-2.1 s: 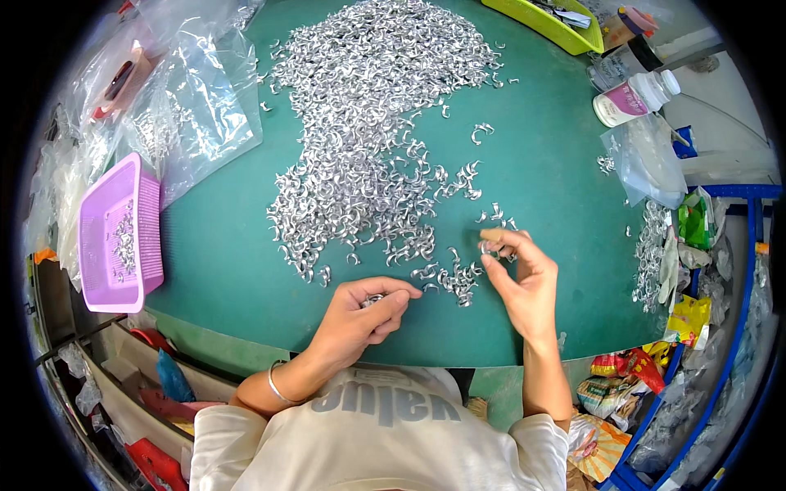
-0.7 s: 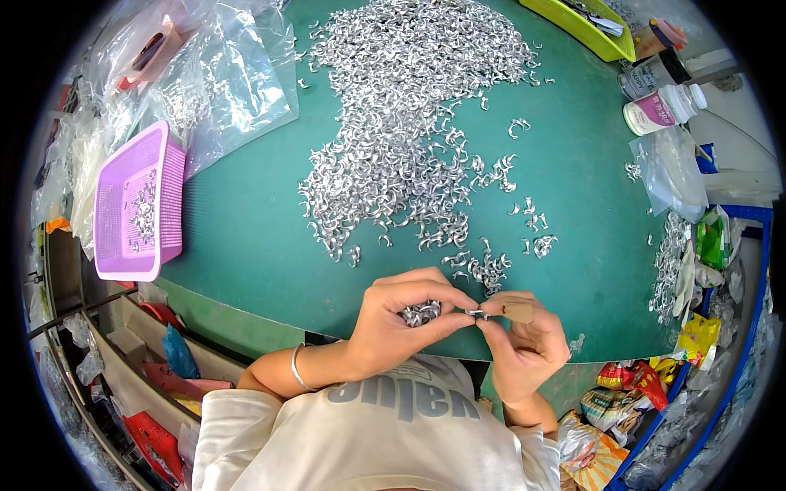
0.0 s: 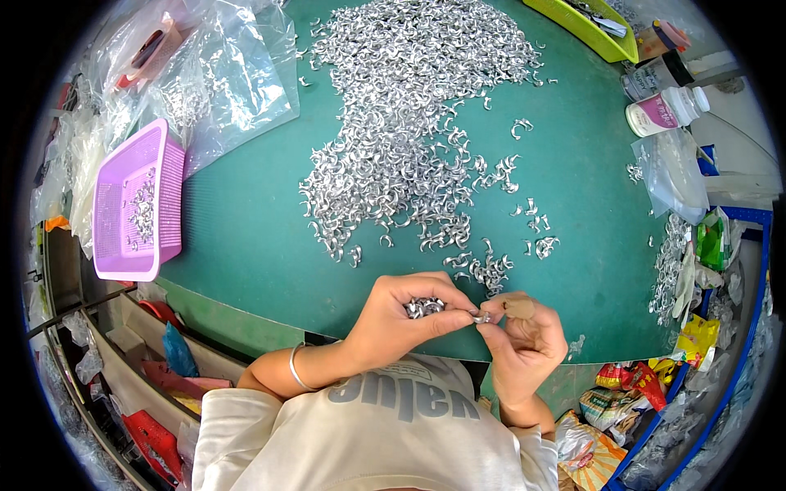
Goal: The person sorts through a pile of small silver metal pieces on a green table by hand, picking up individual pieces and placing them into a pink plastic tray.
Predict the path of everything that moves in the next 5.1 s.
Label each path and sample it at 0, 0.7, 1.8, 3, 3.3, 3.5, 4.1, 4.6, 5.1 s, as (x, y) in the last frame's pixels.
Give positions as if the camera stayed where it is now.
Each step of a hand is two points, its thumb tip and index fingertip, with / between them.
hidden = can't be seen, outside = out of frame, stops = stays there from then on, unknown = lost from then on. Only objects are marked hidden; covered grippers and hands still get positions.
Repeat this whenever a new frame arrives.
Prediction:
handful of silver metal pieces: (425, 307) (420, 313) (433, 323) (238, 116) (220, 94) (206, 103) hidden hidden hidden
clear plastic bag: (228, 86) (228, 86) (228, 86) (203, 90) (218, 84) (218, 87) (228, 88) stops
left hand: (466, 317)/(469, 310) (463, 322)/(463, 313) (462, 303)/(479, 312) (291, 69)/(276, 68) (204, 99)/(202, 93) (200, 84)/(202, 85) (378, 237)/(364, 161) (394, 244)/(419, 220) (390, 257)/(413, 218)
right hand: (475, 326)/(505, 302) (475, 324)/(501, 303) (456, 320)/(473, 305) (226, 140)/(207, 103) (233, 157)/(189, 120) (252, 186)/(213, 139) (383, 260)/(382, 188) (442, 229)/(433, 213) (427, 242)/(430, 203)

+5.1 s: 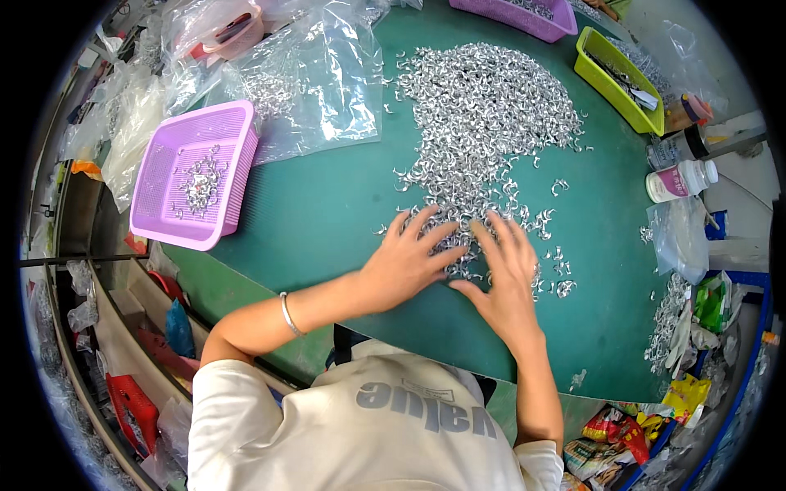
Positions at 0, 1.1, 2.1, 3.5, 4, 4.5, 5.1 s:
small curved silver metal piece: hidden (458, 242) (458, 242) (452, 260) (453, 289) (454, 295) (407, 274)
left hand: (437, 277)/(465, 247) (428, 225)/(452, 199) (456, 303)/(466, 302) (376, 256)/(385, 231) (445, 300)/(453, 286) (444, 305)/(449, 291) (422, 276)/(437, 262)
right hand: (474, 269)/(485, 236) (490, 236)/(495, 229) (469, 315)/(487, 306) (462, 271)/(462, 261) (452, 305)/(447, 295) (454, 303)/(453, 296) (469, 242)/(475, 235)

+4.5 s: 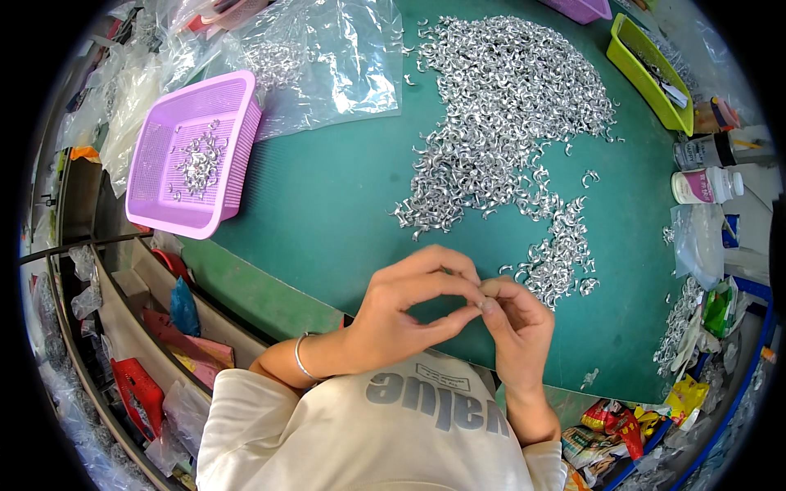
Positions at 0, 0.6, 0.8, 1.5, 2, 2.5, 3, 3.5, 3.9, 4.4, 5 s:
small curved silver metal piece: (483, 302) (427, 270) hidden hidden hidden hidden hidden hidden hidden hidden hidden
small curved silver metal piece: hidden (493, 222) (474, 269) hidden hidden hidden hidden hidden hidden hidden hidden
small curved silver metal piece: hidden hidden hidden hidden hidden hidden (485, 284) (480, 290) (468, 286) hidden hidden
small bunch of silver metal pieces: hidden hidden hidden hidden hidden hidden hidden (430, 289) (443, 293) (442, 278) (465, 280)
left hand: (468, 308)/(476, 294) (442, 270)/(459, 255) (457, 270)/(470, 260) (203, 166)/(200, 165) (399, 236)/(401, 213) (446, 271)/(451, 247) (474, 294)/(482, 268) (471, 300)/(473, 292) (460, 274)/(467, 287) (454, 277)/(467, 273) (467, 267)/(490, 254)
right hand: (478, 304)/(476, 296) (492, 233)/(499, 225) (476, 274)/(482, 263) (492, 240)/(506, 213) (489, 254)/(487, 242) (494, 245)/(503, 227) (488, 280)/(492, 270) (484, 298)/(487, 290) (506, 275)/(509, 269) (514, 259)/(523, 249) (513, 267)/(517, 256)

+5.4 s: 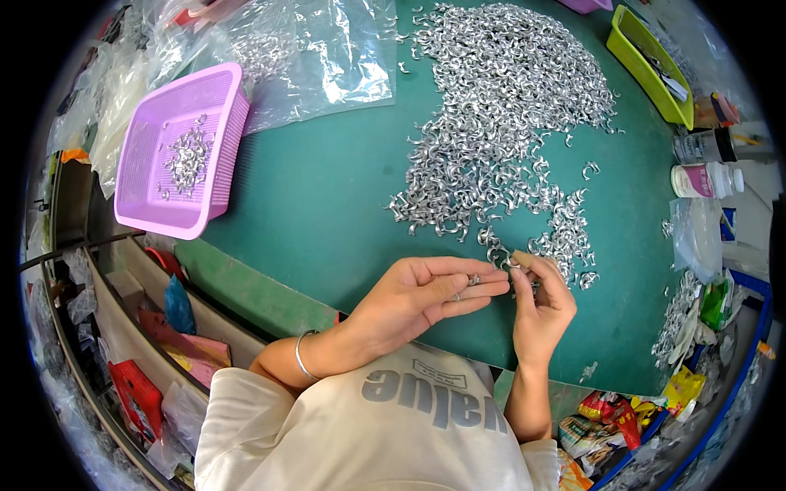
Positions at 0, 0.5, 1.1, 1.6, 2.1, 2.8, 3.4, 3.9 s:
small bunch of silver metal pieces: (468, 284) (470, 294) (449, 286) (449, 302) (458, 310) (455, 280) (454, 286) (459, 295)
small curved silver metal piece: (513, 263) (515, 287) (498, 305) (497, 312) hidden hidden hidden hidden
small curved silver metal piece: hidden hidden hidden hidden (528, 264) (494, 293) (495, 295) (494, 304)
left hand: (467, 276)/(492, 268) (467, 291)/(489, 268) (465, 299)/(485, 280) (477, 315)/(486, 303) (457, 293)/(461, 297) (481, 285)/(489, 278) (480, 298)/(486, 287) (478, 307)/(487, 296)
right hand: (514, 272)/(521, 257) (510, 299)/(527, 278) (492, 317)/(519, 287) (494, 317)/(515, 294) (524, 274)/(532, 258) (499, 291)/(502, 286) (495, 304)/(510, 291) (490, 315)/(509, 300)

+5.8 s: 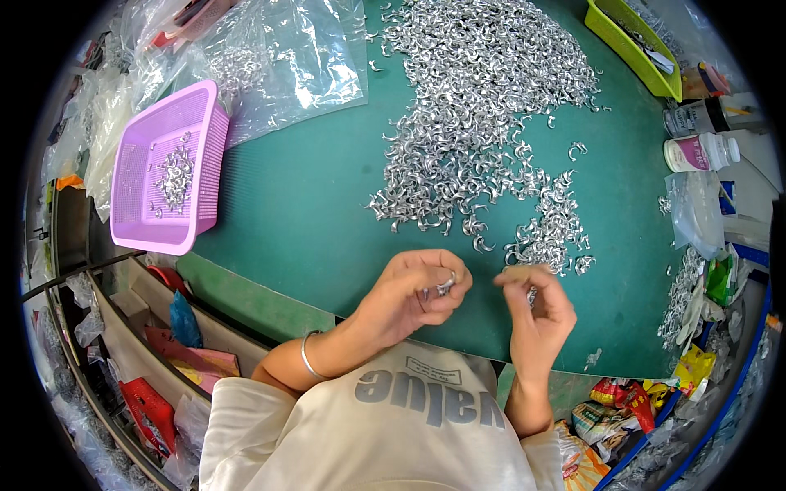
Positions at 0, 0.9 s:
left hand: (451, 279)/(457, 284) (466, 289)/(473, 279)

